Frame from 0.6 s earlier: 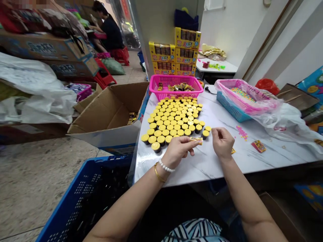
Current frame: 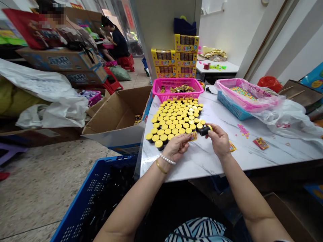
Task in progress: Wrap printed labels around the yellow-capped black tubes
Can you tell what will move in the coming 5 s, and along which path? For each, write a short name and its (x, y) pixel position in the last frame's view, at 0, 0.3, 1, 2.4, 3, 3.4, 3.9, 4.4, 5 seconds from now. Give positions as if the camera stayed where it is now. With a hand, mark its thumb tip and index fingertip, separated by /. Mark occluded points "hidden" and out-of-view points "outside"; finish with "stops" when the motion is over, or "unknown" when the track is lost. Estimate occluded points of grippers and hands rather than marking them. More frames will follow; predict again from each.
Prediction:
yellow printed label sleeve: (193, 136) (193, 136) (192, 136) (190, 138) (190, 138) (191, 138) (195, 143) (193, 145) (192, 141)
yellow-capped black tube: (205, 130) (200, 133) (200, 136) (193, 138) (192, 139) (192, 138) (197, 142) (195, 146) (193, 142)
left hand: (191, 135)/(190, 137) (191, 134)/(190, 136) (192, 133)/(190, 138) (196, 140)/(195, 134) (194, 137)/(193, 137) (192, 135)/(193, 137) (193, 134)/(194, 140) (193, 134)/(194, 146) (191, 133)/(195, 143)
right hand: (206, 132)/(205, 125) (204, 133)/(203, 128) (200, 138)/(202, 132) (196, 144)/(196, 134) (195, 145)/(194, 138) (198, 142)/(197, 135) (199, 143)/(195, 137) (197, 147)/(196, 142) (196, 145)/(194, 139)

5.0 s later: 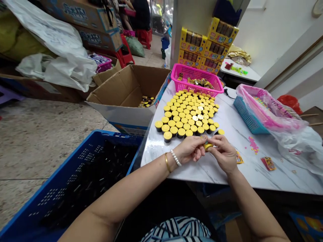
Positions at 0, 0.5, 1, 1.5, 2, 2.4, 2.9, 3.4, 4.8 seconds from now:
yellow printed label sleeve: hidden hidden (229, 153) (203, 150) (201, 156) (177, 168) (165, 166) (162, 165) (155, 166)
yellow-capped black tube: (168, 137) (168, 137) (168, 137) (168, 137) (168, 137) (168, 137) (168, 137) (168, 137) (165, 146)
yellow printed label sleeve: hidden hidden hidden (202, 160) (195, 153) stops
left hand: (209, 135)/(209, 147) (216, 148)/(213, 153) (220, 150)/(214, 154) (202, 154)/(198, 163) (193, 162)/(192, 159) (177, 174)/(175, 174) (162, 172)/(161, 170) (152, 171)/(150, 167) (147, 166)/(150, 166)
right hand: (210, 150)/(211, 143) (221, 105)/(221, 104) (226, 152)/(225, 150) (204, 151)/(204, 155) (206, 156)/(205, 162) (179, 171)/(178, 175) (167, 169)/(167, 175) (165, 163)/(168, 173) (163, 149)/(165, 149)

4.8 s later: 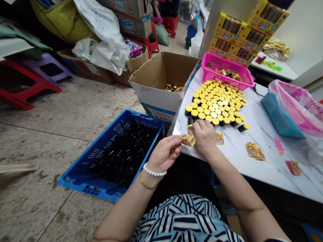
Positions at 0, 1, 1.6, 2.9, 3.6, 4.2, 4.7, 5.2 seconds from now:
yellow printed label sleeve: (188, 140) (189, 134) (200, 138) (197, 135) (207, 143) (212, 140) (204, 141) (207, 136)
yellow-capped black tube: (191, 128) (210, 138) (210, 142) (213, 141) (222, 145) (222, 151) (217, 150) (219, 151)
left hand: (184, 138)/(183, 139) (186, 131)/(184, 133) (200, 133)/(198, 135) (202, 138)/(199, 129) (203, 142)/(201, 138) (211, 145)/(201, 141) (208, 144)/(205, 144) (205, 137)/(202, 138)
right hand: (191, 129)/(193, 129) (210, 141)/(209, 130) (210, 143)/(205, 129) (212, 145)/(216, 136) (224, 144)/(223, 141) (216, 145)/(214, 151) (213, 145)/(210, 146) (217, 153)/(213, 139)

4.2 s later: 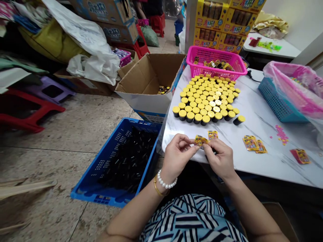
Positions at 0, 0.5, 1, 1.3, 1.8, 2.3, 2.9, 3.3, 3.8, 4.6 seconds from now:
yellow printed label sleeve: (201, 141) (191, 143) (193, 137) (194, 138) (192, 139) (191, 140) (199, 138) (197, 138) (200, 142) (197, 144)
yellow-capped black tube: (214, 150) (208, 150) (211, 150) (210, 138) (203, 140) (203, 143) (202, 138) (200, 139) (201, 144) (197, 145)
left hand: (199, 147)/(190, 143) (194, 146)/(193, 146) (190, 139)/(190, 140) (191, 139)/(191, 140) (190, 138)/(191, 140) (192, 145)/(189, 133) (207, 145)/(205, 131) (203, 141)/(202, 134) (201, 137)/(200, 141) (200, 133)/(199, 143)
right hand: (205, 145)/(204, 152) (201, 147)/(199, 148) (209, 153)/(203, 138) (213, 141)/(211, 130) (201, 144)/(202, 134) (201, 149)/(203, 137) (210, 147)/(208, 141) (204, 141)/(202, 139) (205, 146)/(204, 140) (202, 149)/(199, 146)

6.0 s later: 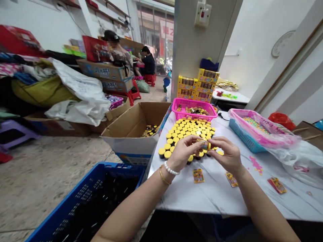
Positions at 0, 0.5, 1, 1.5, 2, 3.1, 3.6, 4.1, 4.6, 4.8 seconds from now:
yellow printed label sleeve: (202, 145) (200, 149) (202, 157) (201, 158) (202, 157) (204, 100) hidden hidden hidden hidden
yellow-capped black tube: (204, 145) (202, 150) (203, 158) (202, 160) (203, 158) (205, 100) hidden hidden hidden hidden
yellow printed label sleeve: (199, 176) (199, 176) (199, 176) (199, 176) (199, 176) (199, 176) (199, 176) (199, 174) (188, 189) (185, 195)
left hand: (205, 142)/(204, 142) (200, 146)/(199, 146) (201, 146)/(201, 154) (201, 147)/(199, 161) (200, 148)/(202, 158) (206, 156)/(201, 144) (206, 156)/(203, 158) (198, 156)/(196, 158) (182, 193)/(178, 189) (182, 201)/(181, 201)
right hand: (209, 152)/(209, 142) (206, 155)/(206, 145) (207, 160)/(206, 154) (204, 162)/(206, 160) (205, 163)/(207, 161) (206, 100)/(209, 99) (233, 174)/(233, 171) (200, 175)/(199, 175) (195, 195)/(191, 188) (194, 200)/(188, 197)

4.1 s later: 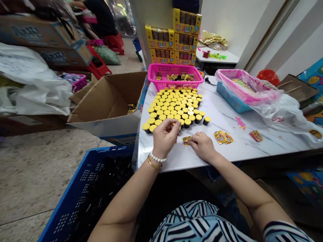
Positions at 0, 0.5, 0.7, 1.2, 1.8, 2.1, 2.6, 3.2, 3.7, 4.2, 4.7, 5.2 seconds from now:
yellow printed label sleeve: (187, 141) (174, 156) (171, 162) (164, 166) (167, 163) (166, 164) (171, 168) (169, 157) (168, 159) (165, 156) (167, 148) (171, 134)
yellow-capped black tube: (206, 121) (206, 121) (206, 121) (208, 120) (185, 161) (195, 156) (188, 158) (185, 150) (183, 152) (181, 150) (181, 144) (178, 132)
left hand: (181, 125)/(179, 127) (169, 159)/(165, 157) (170, 165)/(170, 166) (164, 163)/(164, 162) (166, 157)/(166, 159) (164, 157)/(165, 162) (171, 165)/(172, 168) (167, 154)/(169, 156) (165, 154)/(170, 156) (174, 160)/(172, 147) (174, 154)/(173, 144) (171, 134)/(174, 130)
right hand: (188, 141)/(188, 141) (183, 158)/(177, 154) (182, 162)/(174, 162) (199, 124)/(201, 118) (182, 160)/(178, 156) (183, 155)/(186, 159) (177, 161)/(177, 165) (181, 155)/(180, 147) (176, 158)/(178, 150) (176, 161)/(175, 149) (182, 152)/(179, 144) (180, 140)/(176, 135)

